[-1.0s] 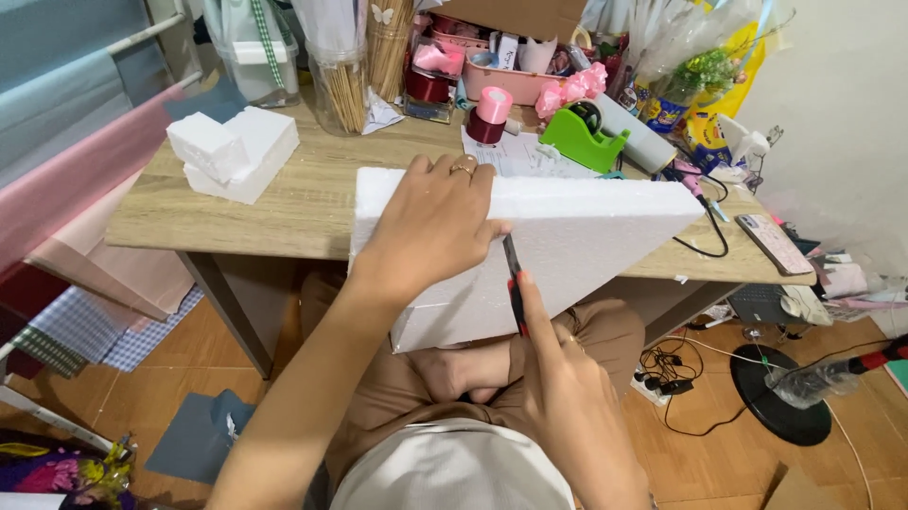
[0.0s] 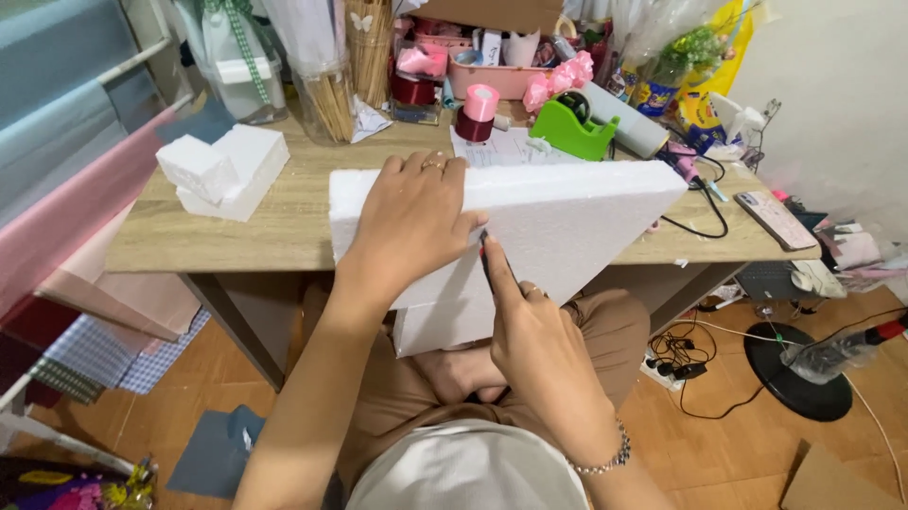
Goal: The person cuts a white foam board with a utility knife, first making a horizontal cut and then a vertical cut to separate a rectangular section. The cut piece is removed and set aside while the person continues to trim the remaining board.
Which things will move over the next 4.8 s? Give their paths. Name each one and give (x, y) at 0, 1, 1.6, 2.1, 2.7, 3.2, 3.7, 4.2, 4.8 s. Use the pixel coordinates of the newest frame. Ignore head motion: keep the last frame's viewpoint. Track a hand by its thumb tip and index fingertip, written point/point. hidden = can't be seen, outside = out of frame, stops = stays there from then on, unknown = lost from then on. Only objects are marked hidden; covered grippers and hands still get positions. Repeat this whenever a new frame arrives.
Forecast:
red and black utility knife: (492, 276) (499, 291) (489, 279) (497, 306) (488, 286) (496, 301) (487, 287) (497, 301) (496, 318)
left hand: (479, 217)/(451, 176) (485, 219)/(455, 182) (490, 224)/(459, 169) (508, 227)/(458, 189) (503, 218)/(454, 186) (513, 222)/(460, 185) (507, 220)/(458, 181) (547, 236)/(486, 183) (542, 232)/(481, 180)
right hand: (515, 317)/(489, 240) (521, 345)/(499, 264) (502, 308)/(490, 248) (500, 373)/(500, 281) (506, 326)/(487, 255) (510, 355)/(496, 279) (507, 328)/(488, 259) (484, 313)/(498, 278) (475, 278)/(479, 272)

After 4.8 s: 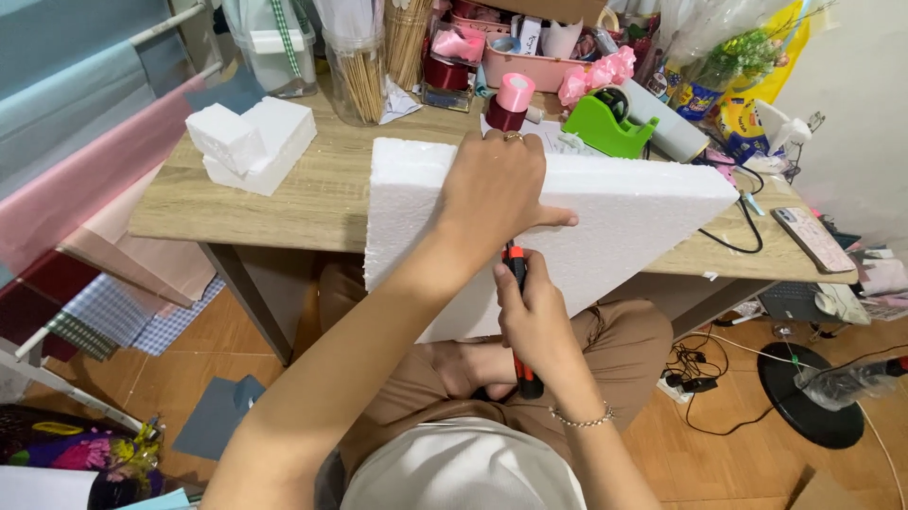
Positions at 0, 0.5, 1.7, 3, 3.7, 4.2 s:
red and black utility knife: (521, 315) (514, 338) (516, 345) (516, 340) (518, 338) (517, 354)
right hand: (503, 272)/(506, 265) (504, 296)/(509, 300) (499, 297)/(505, 317) (495, 288)/(498, 305) (499, 293)/(501, 305) (499, 306)/(507, 323)

